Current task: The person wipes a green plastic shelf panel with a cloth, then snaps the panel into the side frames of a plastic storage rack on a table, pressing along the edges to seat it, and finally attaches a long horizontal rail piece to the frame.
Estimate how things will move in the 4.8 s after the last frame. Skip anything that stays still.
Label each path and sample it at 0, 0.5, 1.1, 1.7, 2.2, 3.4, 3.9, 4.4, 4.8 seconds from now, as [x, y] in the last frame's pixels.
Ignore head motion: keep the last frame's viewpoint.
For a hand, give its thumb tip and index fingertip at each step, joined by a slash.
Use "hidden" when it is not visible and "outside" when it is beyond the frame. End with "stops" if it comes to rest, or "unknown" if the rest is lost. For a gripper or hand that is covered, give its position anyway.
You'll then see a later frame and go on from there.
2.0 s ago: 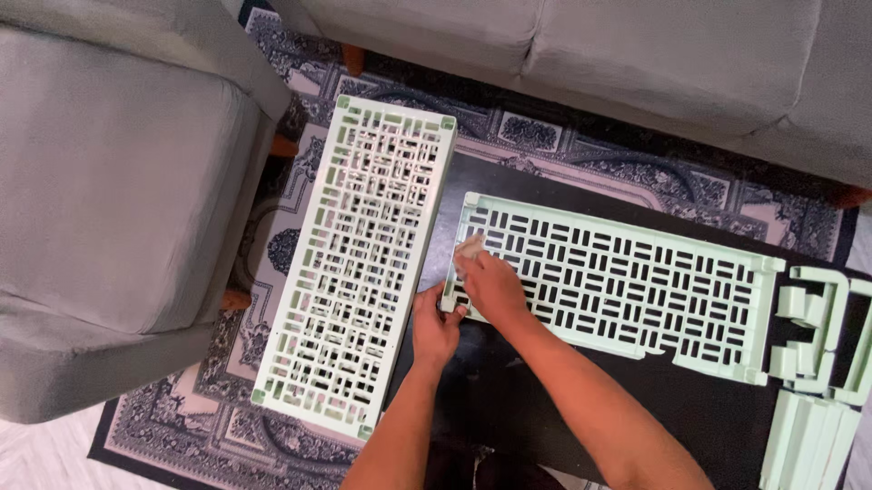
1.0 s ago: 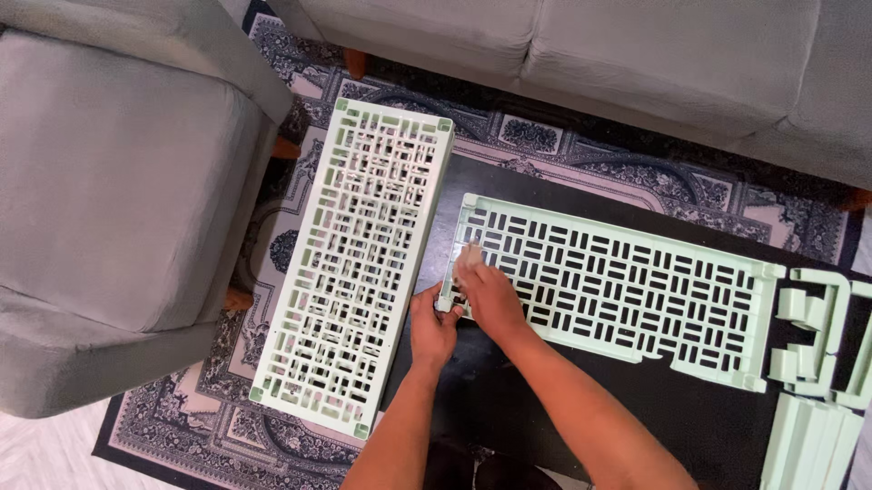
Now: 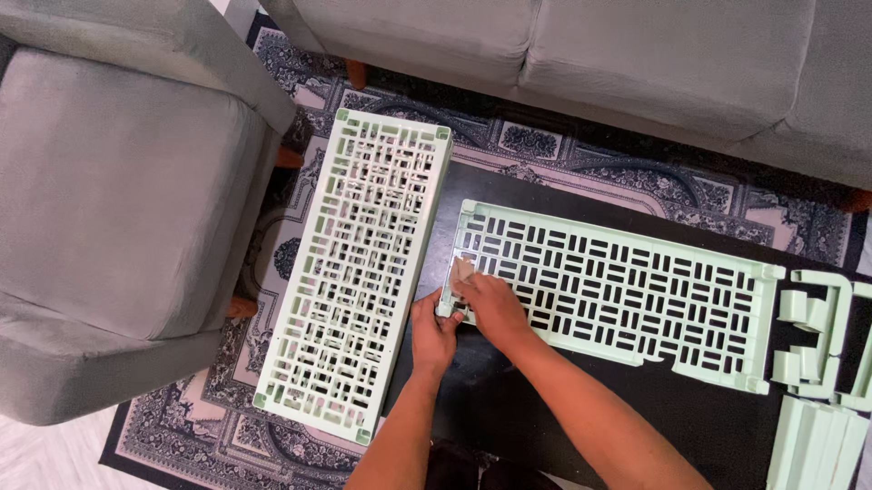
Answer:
small beige cloth: [463, 271] [453, 282] [461, 300] [468, 302] [469, 303] [503, 291] [506, 276] [472, 277] [504, 274]
right hand: [474, 301]/[456, 284] [459, 303]/[446, 294] [470, 320]/[451, 313] [474, 319]/[468, 317] [473, 314]/[470, 307] [508, 300]/[506, 289] [503, 296]/[501, 281] [475, 287]/[478, 273] [500, 285]/[506, 280]

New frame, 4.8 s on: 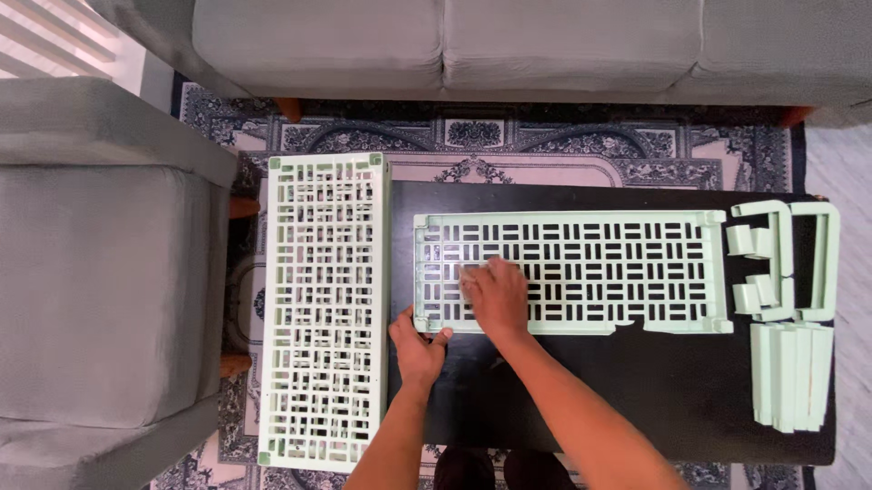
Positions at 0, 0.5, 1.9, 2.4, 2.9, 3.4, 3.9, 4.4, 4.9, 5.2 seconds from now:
small beige cloth: [470, 279] [472, 278] [442, 270] [468, 262] [452, 263] [448, 274] [463, 277] [456, 256] [459, 238] [433, 242]
left hand: [448, 331]/[416, 306] [448, 332]/[415, 308] [466, 335]/[433, 293] [472, 329]/[426, 293] stops
right hand: [468, 291]/[473, 284] [476, 297]/[476, 280] [453, 282]/[445, 272] [465, 290]/[465, 266] [454, 288]/[444, 270] [457, 297]/[445, 282] [473, 285]/[471, 277] [474, 272]/[459, 263] [463, 258]/[459, 254] [444, 271]/[434, 264]

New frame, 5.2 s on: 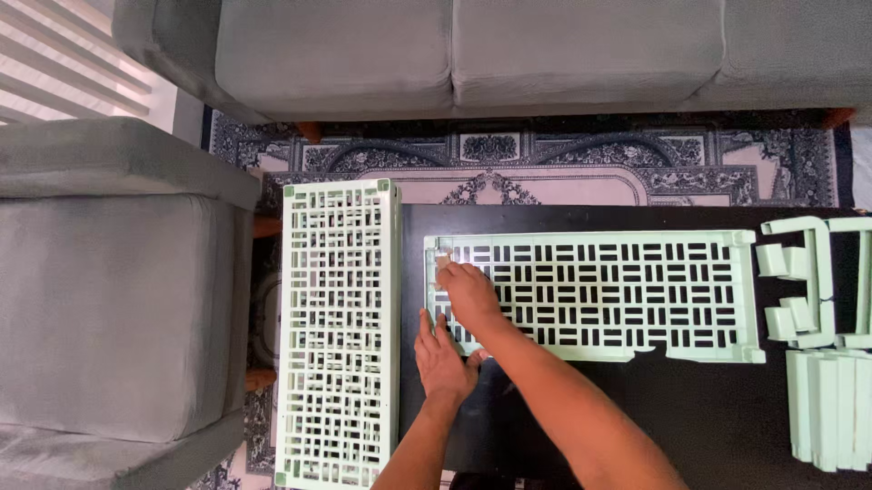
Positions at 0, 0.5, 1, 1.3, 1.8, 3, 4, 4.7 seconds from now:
small beige cloth: [444, 264] [484, 263] [457, 264] [457, 292] [480, 278] [472, 257] [441, 249] [459, 251]
left hand: [484, 353]/[437, 317] [484, 350]/[436, 316] [481, 351]/[436, 315] [480, 353]/[434, 316] [477, 352]/[431, 315] [501, 360]/[466, 308] stops
right hand: [455, 293]/[445, 286] [494, 293]/[481, 275] [455, 271]/[451, 265] [460, 303]/[452, 296] [478, 281]/[480, 275] [479, 269]/[477, 254] [444, 263]/[444, 245] [470, 265]/[459, 254]

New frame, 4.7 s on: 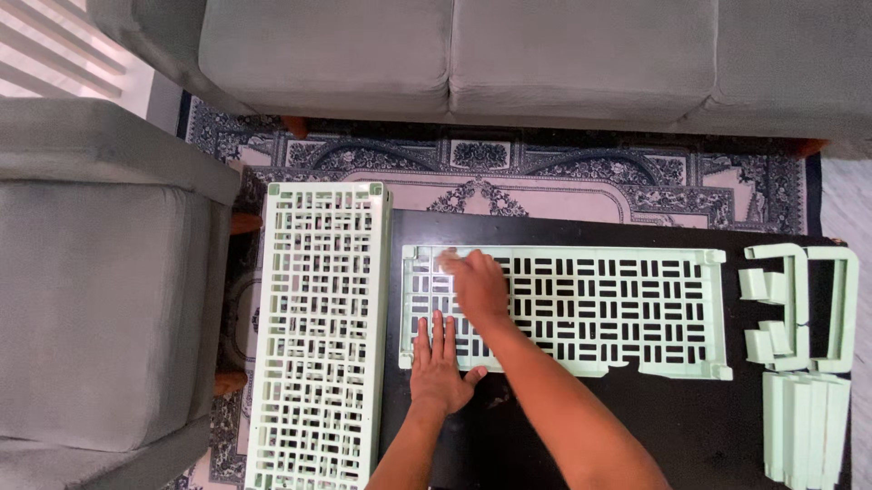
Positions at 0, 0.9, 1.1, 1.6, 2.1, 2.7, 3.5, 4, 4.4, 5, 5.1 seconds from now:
small beige cloth: [448, 260] [504, 256] [467, 262] [463, 274] [511, 267] [476, 282] [476, 292] [500, 281] [486, 282] [474, 298] [473, 299]
right hand: [459, 275]/[448, 263] [505, 264]/[502, 256] [478, 275]/[468, 267] [477, 283]/[468, 276] [510, 286]/[507, 274] [481, 295]/[474, 286] [486, 306]/[471, 291] [505, 296]/[500, 278] [487, 293]/[477, 280] [481, 316]/[469, 304] [478, 319]/[471, 305]

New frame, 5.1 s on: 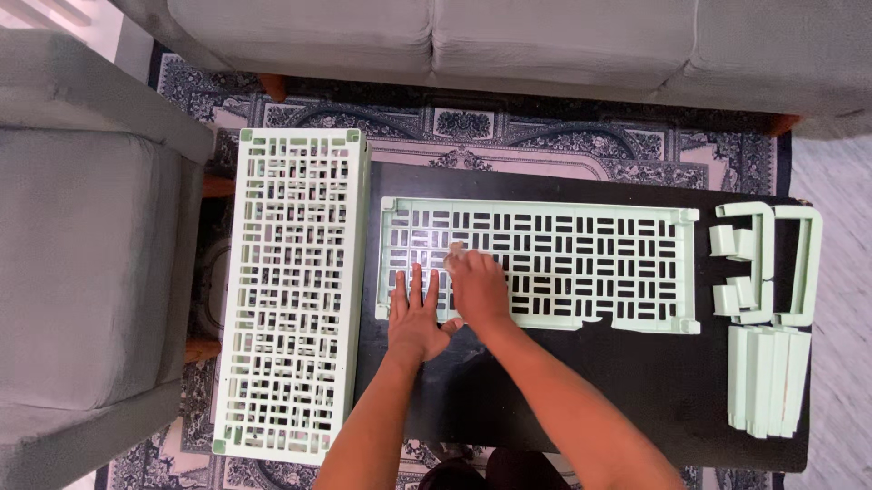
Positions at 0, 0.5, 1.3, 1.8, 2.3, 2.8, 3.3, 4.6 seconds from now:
small beige cloth: [455, 255] [478, 253] [473, 265] [476, 264] [456, 271] [477, 282] [446, 267] [483, 273]
right hand: [459, 274]/[453, 261] [479, 271]/[473, 253] [483, 278]/[464, 268] [482, 276]/[468, 264] [456, 293]/[448, 276] [486, 305]/[469, 290] [454, 276]/[446, 261] [496, 292]/[484, 285]

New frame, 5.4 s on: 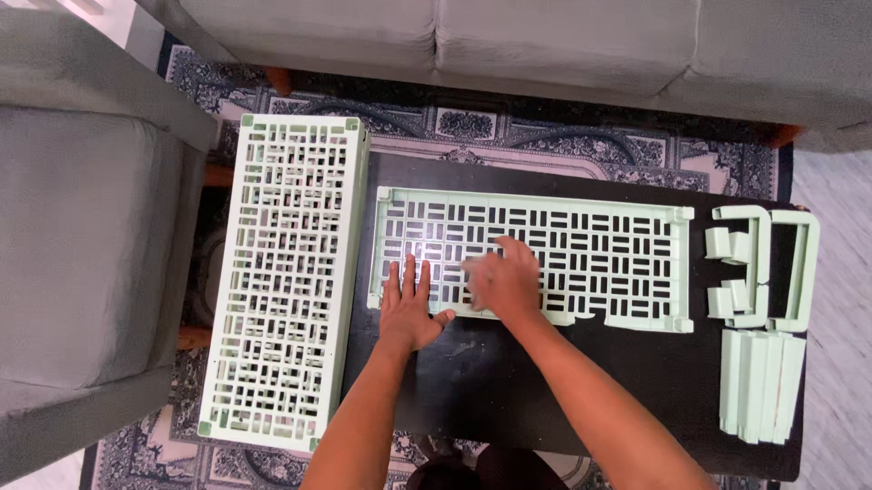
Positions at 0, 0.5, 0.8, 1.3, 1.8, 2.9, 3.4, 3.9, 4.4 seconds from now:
small beige cloth: [478, 282] [446, 270] [469, 277] [466, 289] [454, 293] [439, 299] [527, 303] [471, 298] [502, 300]
left hand: [452, 314]/[424, 261] [453, 314]/[425, 261] [451, 314]/[422, 260] [451, 317]/[423, 259] [448, 317]/[423, 258] [444, 316]/[424, 258] [460, 333]/[425, 263] [474, 316]/[446, 260] [479, 317]/[445, 261]
right hand: [473, 277]/[474, 266] [447, 284]/[434, 272] [476, 294]/[457, 279] [467, 300]/[471, 307] [459, 307]/[456, 306] [446, 312]/[442, 306] [531, 302]/[522, 293] [483, 317]/[468, 306] [508, 313]/[489, 303]

